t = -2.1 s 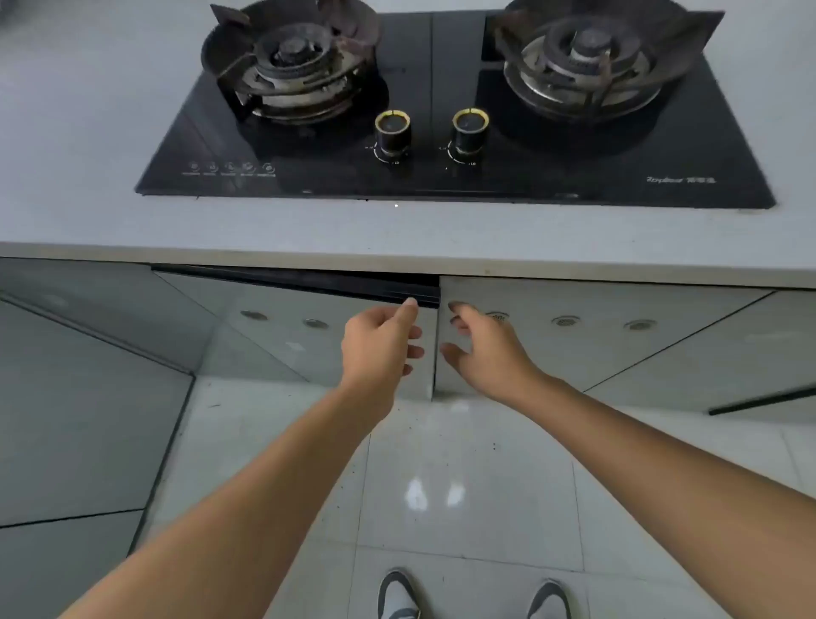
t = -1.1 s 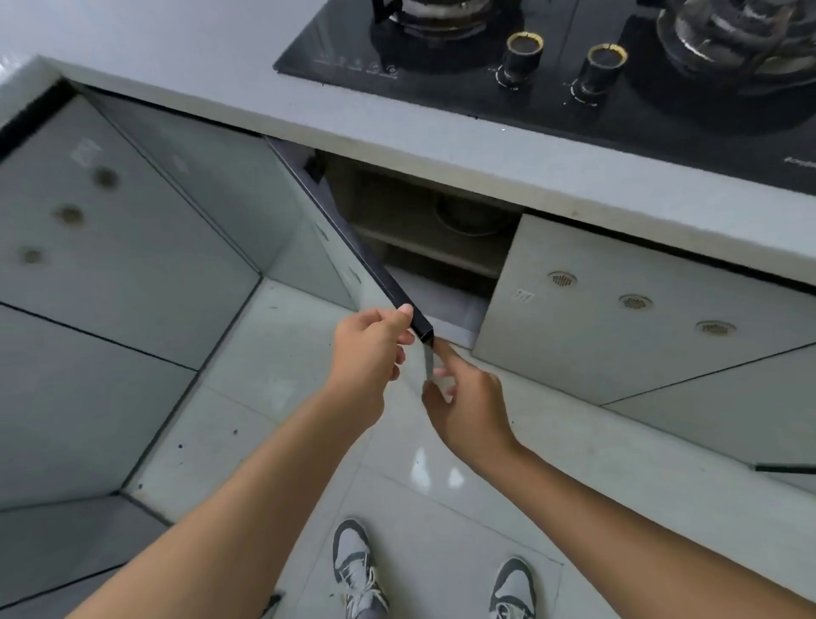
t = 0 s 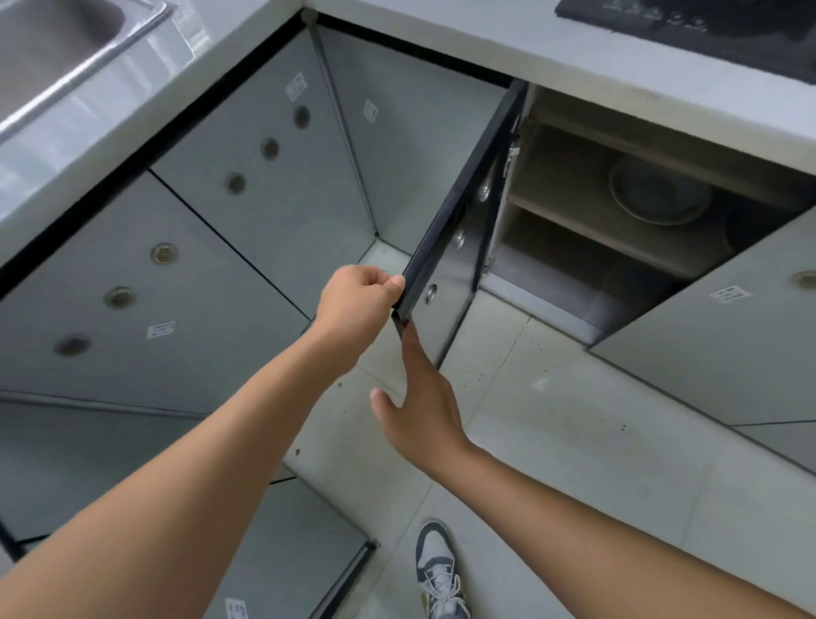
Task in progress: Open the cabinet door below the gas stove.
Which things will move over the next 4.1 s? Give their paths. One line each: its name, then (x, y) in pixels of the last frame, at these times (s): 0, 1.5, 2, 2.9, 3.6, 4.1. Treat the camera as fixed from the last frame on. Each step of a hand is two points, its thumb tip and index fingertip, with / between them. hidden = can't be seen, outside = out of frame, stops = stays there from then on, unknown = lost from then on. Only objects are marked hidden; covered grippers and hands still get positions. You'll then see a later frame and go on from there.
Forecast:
grey cabinet door with black trim (left-hinged): (456, 243) (418, 253) stops
grey cabinet door with black trim (right-hinged): (739, 332) (739, 332) (739, 332) outside outside outside
left hand: (396, 273)/(396, 298) (756, 306)/(749, 279) (748, 260)/(754, 222) (759, 289)/(768, 261) (810, 465)/outside outside
right hand: (376, 384)/(408, 317) outside outside outside outside outside

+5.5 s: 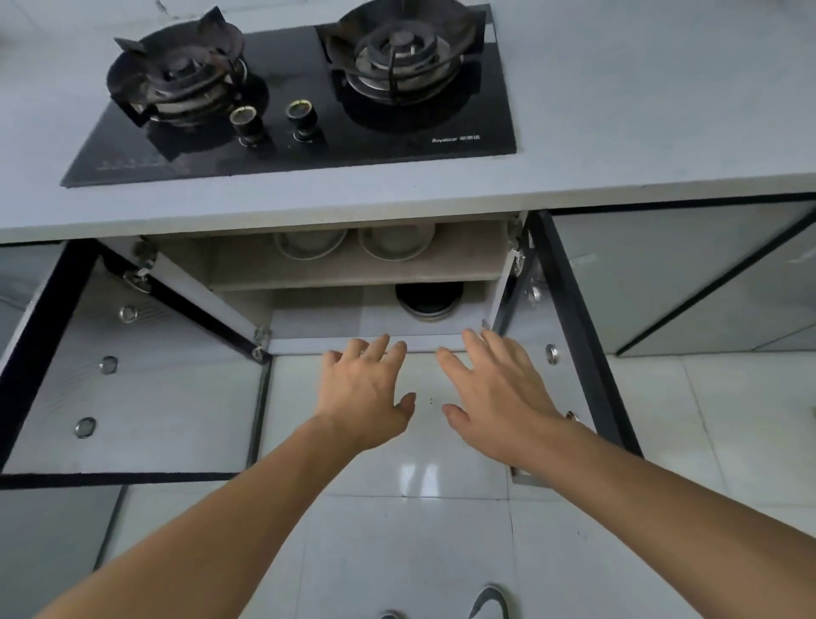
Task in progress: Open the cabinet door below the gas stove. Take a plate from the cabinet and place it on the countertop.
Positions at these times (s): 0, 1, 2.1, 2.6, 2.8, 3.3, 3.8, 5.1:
cream floral plate: (396, 239) (396, 239) (396, 239) (389, 241) (390, 240) (386, 247) (371, 276) (223, 322)
left hand: (415, 391)/(399, 340) (337, 311)/(334, 282) (370, 251)/(362, 248) (365, 238)/(358, 239) (367, 242)/(359, 236) (359, 250)/(359, 244) (340, 289)/(340, 284) (158, 355)/(161, 341)
right hand: (441, 400)/(440, 345) (360, 299)/(377, 281) (415, 249)/(420, 244) (425, 232)/(422, 236) (425, 235)/(423, 236) (424, 242)/(423, 239) (419, 276)/(414, 271) (402, 290)/(381, 277)

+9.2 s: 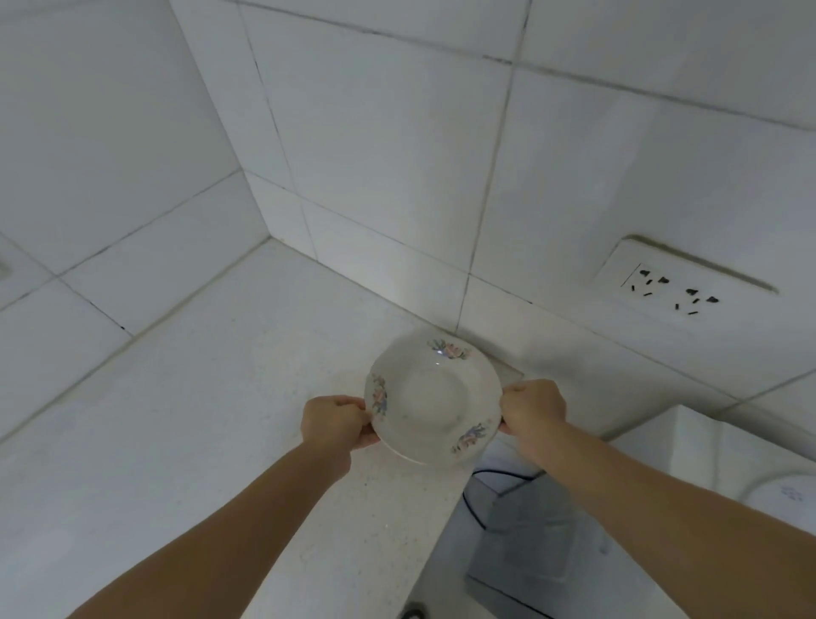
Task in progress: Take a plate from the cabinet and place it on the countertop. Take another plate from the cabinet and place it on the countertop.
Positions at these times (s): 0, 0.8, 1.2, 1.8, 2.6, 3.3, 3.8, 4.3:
cream floral plate: (433, 400) (426, 386) (423, 388) (424, 387) (415, 419) stops
left hand: (369, 419)/(372, 412) (365, 411)/(368, 402) (364, 418)/(367, 408) (364, 412)/(365, 407) (400, 326)/(387, 281) (361, 367)/(324, 288) (329, 611)/(252, 510) unknown
right hand: (506, 401)/(495, 403) (501, 392)/(483, 383) (499, 388)/(479, 378) (499, 389)/(481, 382) (449, 332)/(444, 283) (385, 364)/(373, 280) outside/(289, 486) unknown

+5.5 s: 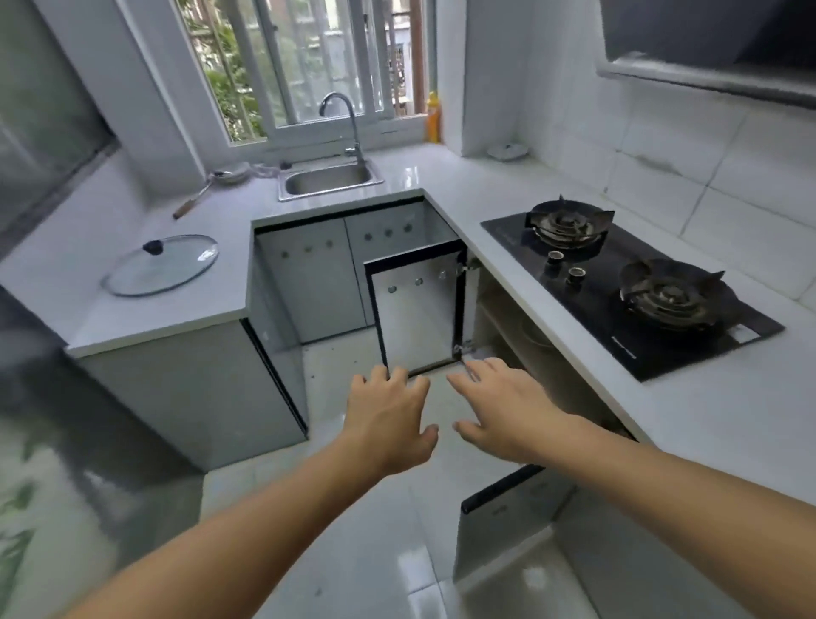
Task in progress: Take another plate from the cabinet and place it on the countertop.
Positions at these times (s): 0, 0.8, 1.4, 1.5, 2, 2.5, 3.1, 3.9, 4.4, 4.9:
left hand: (439, 424)/(417, 391) (281, 352)/(270, 333) (336, 290)/(328, 274) (349, 282)/(342, 267) (392, 256)/(392, 244) (419, 258)/(428, 248) (468, 288)/(471, 279) (494, 334)/(500, 326) (516, 325)/(519, 321) (522, 313)/(525, 316)
right hand: (448, 416)/(445, 368) (291, 347)/(300, 312) (344, 290)/(353, 267) (357, 283)/(366, 261) (398, 255)/(413, 239) (422, 253)/(442, 244) (473, 288)/(486, 285) (502, 338)/(519, 332) (531, 343)/(539, 341) (548, 343)/(542, 342)

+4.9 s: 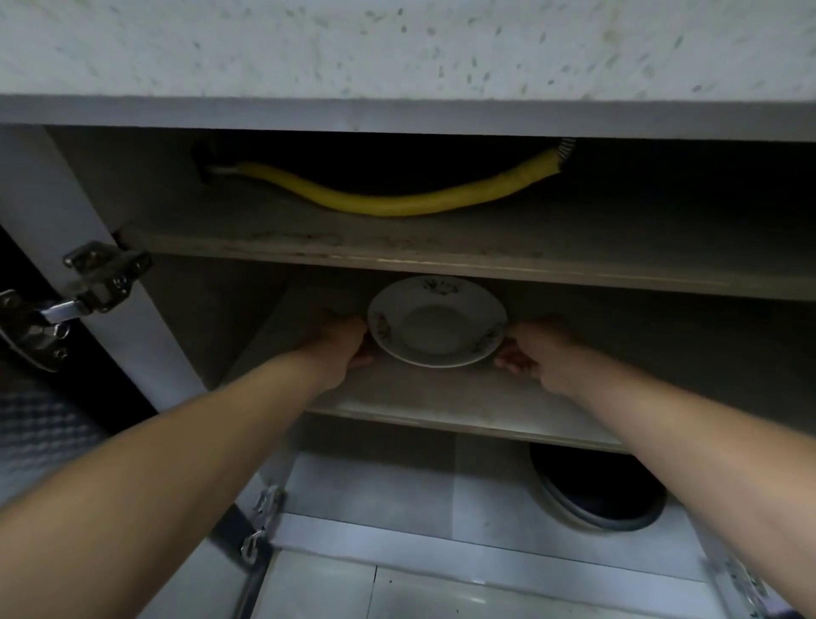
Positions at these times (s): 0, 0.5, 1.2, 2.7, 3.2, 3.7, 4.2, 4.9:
white floral plate: (437, 320) (436, 322) (427, 336) hidden hidden hidden hidden hidden
left hand: (371, 319)/(373, 322) (379, 328)/(379, 317) (358, 353)/(361, 339) unknown
right hand: (500, 330)/(497, 337) (497, 335)/(496, 337) (503, 350)/(497, 349) unknown

